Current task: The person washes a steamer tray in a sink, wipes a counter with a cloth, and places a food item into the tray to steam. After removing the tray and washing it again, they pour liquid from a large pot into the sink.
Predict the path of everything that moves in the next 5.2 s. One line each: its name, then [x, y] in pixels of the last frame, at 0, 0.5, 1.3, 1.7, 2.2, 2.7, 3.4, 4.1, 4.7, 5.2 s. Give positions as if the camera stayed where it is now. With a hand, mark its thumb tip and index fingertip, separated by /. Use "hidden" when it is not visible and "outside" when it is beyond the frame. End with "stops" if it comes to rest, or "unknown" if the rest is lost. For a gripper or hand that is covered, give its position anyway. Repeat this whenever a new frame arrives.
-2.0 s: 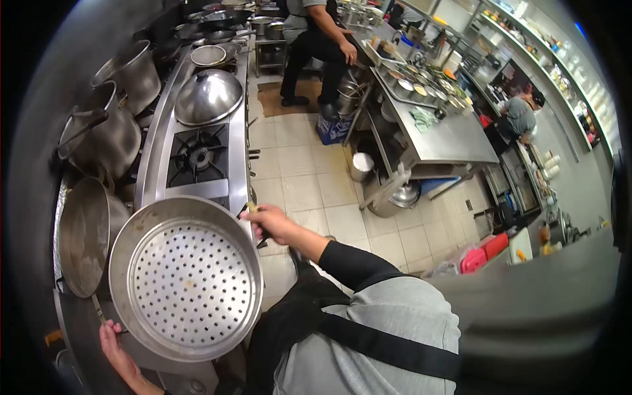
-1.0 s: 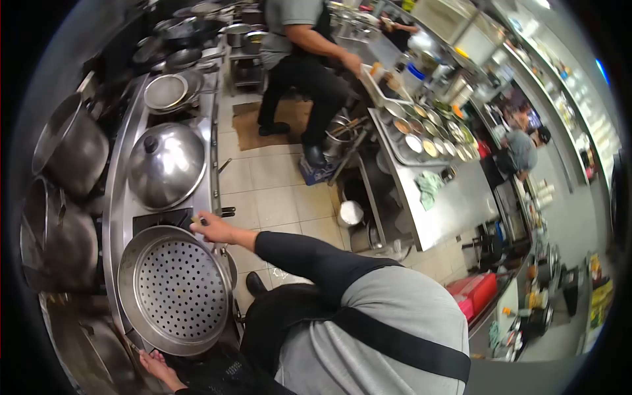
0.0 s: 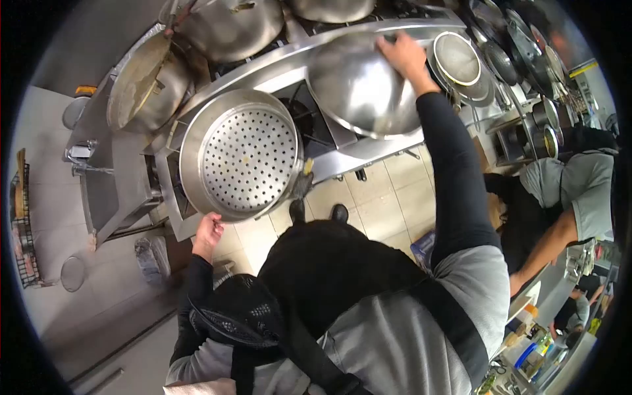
perforated steel steamer tray: [241, 156] [322, 109] [341, 117] stops
domed steel lid with black knob: [367, 84] [385, 51] [365, 95] [369, 88] [368, 81] stops
large wide two-handled steel pot: [148, 84] [148, 84] [148, 84] [148, 84] [148, 84] [148, 84] [148, 84] [148, 84] [121, 97] [111, 107]
curved chrome faucet spout: [81, 166] [81, 166] [81, 166] [81, 166] [81, 166] [81, 166] [59, 166] [52, 172] stops
left hand: [218, 212]/[217, 214] [283, 148]/[281, 143] [241, 264]/[237, 264] [256, 302]/[253, 301] [191, 275]/[189, 273] [140, 208]/[134, 195] [67, 159]/[65, 161] [98, 125]/[101, 123] [103, 86]/[104, 92] [88, 113]/[91, 121]
right hand: [379, 36]/[396, 32] outside [365, 48]/[382, 39] [360, 51]/[381, 35] [284, 250]/[292, 231] [185, 215]/[186, 208] [148, 211]/[152, 209] [135, 166]/[140, 168] [159, 56]/[160, 67] [155, 55]/[158, 64]

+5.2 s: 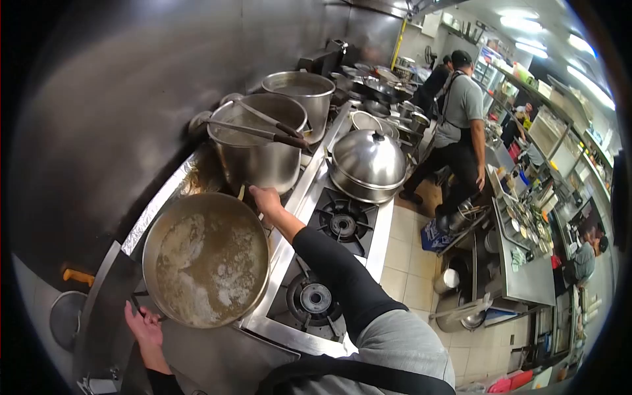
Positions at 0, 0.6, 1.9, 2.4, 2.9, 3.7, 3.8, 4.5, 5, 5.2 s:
large wide two-handled steel pot: [207, 260] [211, 325] [214, 326] [202, 339] [194, 354] [191, 354] [202, 334] [228, 228] stops
left hand: [126, 299]/[140, 311] outside outside outside outside outside outside [214, 348]/[210, 345] [223, 217]/[220, 217] [239, 174]/[236, 175]
right hand: [251, 183]/[254, 195] [208, 221]/[212, 222] [136, 243]/[135, 234] [101, 260]/[109, 262] [86, 311]/[94, 310] [110, 358]/[104, 350] [113, 300]/[111, 291] [271, 177]/[269, 177] [387, 174]/[386, 175] [393, 160]/[393, 162]

